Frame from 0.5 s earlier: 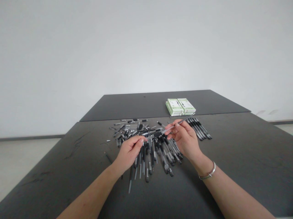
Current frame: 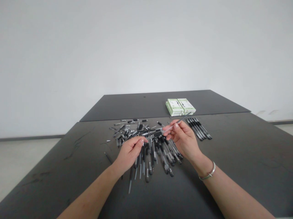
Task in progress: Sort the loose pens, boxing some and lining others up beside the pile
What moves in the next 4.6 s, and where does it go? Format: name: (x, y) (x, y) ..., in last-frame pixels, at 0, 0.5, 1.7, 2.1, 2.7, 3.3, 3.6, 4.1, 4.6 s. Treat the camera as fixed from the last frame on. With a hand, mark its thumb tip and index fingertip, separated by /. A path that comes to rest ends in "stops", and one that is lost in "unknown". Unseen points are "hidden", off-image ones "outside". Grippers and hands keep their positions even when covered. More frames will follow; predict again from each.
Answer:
thin black ink refill: (178, 122) (183, 119) (177, 125) (177, 125) (174, 129) (163, 135) (154, 140) hidden hidden
right hand: (174, 124)/(172, 125) (174, 125)/(173, 125) (171, 128)/(169, 130) (169, 129)/(168, 131) (166, 132)/(163, 132) (172, 128)/(165, 130) (167, 131)/(160, 129) (177, 124)/(169, 123) (178, 129)/(175, 129)

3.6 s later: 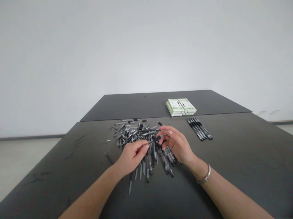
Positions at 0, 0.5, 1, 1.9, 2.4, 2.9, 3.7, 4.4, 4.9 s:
small silver pen tip: (169, 123) (169, 123) (169, 123) (168, 124) (169, 126) (167, 128) (169, 135) (168, 139) (165, 141)
right hand: (168, 132)/(160, 129) (178, 124)/(169, 123) (179, 129)/(175, 129) (171, 125)/(167, 123) (170, 126)/(170, 127) (167, 125)/(166, 126) (169, 136)/(166, 133) (167, 141)/(164, 139) (165, 142)/(162, 140)

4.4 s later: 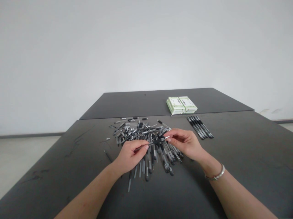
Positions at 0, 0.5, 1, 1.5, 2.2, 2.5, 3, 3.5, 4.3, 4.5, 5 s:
clear pen barrel with black grip: (150, 143) (150, 144) (150, 144) (150, 144) (150, 144) (150, 144) (150, 142) (150, 140) (147, 137) stops
left hand: (146, 146)/(151, 147) (146, 147)/(152, 145) (147, 147)/(151, 145) (147, 146)/(152, 145) (147, 146)/(151, 145) (147, 147)/(152, 146) (146, 144)/(149, 138) (144, 141)/(148, 142) (142, 138)/(145, 140) stops
right hand: (167, 140)/(164, 137) (165, 140)/(162, 139) (165, 137)/(167, 147) (165, 139)/(164, 145) (165, 140)/(167, 148) (165, 141)/(166, 147) (164, 139)/(169, 146) (164, 138)/(167, 145) (173, 128)/(171, 135) (182, 127)/(180, 129) (176, 138)/(176, 136)

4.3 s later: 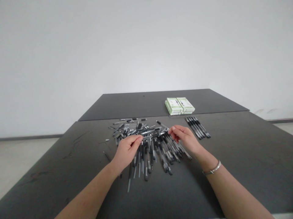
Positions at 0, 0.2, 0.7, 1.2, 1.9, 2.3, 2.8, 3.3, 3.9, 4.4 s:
clear pen cap with black clip: hidden hidden hidden hidden hidden hidden (179, 138) (174, 129) (168, 132) (168, 131)
right hand: (171, 128)/(170, 135) (180, 127)/(178, 129) (175, 138)/(174, 137) (175, 138)/(174, 138) (170, 138)/(171, 138) (178, 134)/(178, 134) (179, 140)/(178, 140) (177, 127)/(173, 124) (172, 133)/(170, 129) (173, 132)/(171, 128)

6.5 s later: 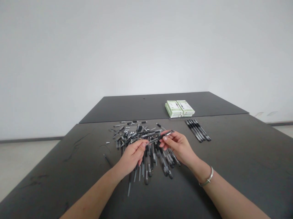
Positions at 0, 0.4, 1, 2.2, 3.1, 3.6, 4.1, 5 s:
clear pen barrel with black grip: (158, 139) (163, 137) (190, 131) stops
clear pen cap with black clip: (168, 133) (172, 126) (185, 124) stops
left hand: (147, 143)/(151, 144) (148, 145)/(152, 151) (144, 143)/(148, 147) unknown
right hand: (163, 138)/(161, 135) (163, 135)/(160, 138) (187, 129)/(187, 131) (186, 129)/(186, 129) (163, 145)/(166, 146) (162, 141)/(164, 145) (155, 138)/(153, 142) (155, 143)/(152, 144)

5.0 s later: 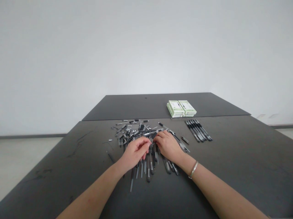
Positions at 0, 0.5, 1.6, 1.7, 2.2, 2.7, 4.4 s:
thin black ink refill: hidden hidden (174, 128) (174, 128) (174, 128) (158, 138) hidden
left hand: (149, 143)/(151, 147) (147, 140)/(149, 140) (148, 144)/(151, 144) stops
right hand: (157, 142)/(155, 143) (159, 142)/(156, 142) (185, 121)/(186, 121) (185, 121)/(186, 121) (185, 121)/(186, 121) (168, 135)/(168, 133) (159, 142)/(157, 143)

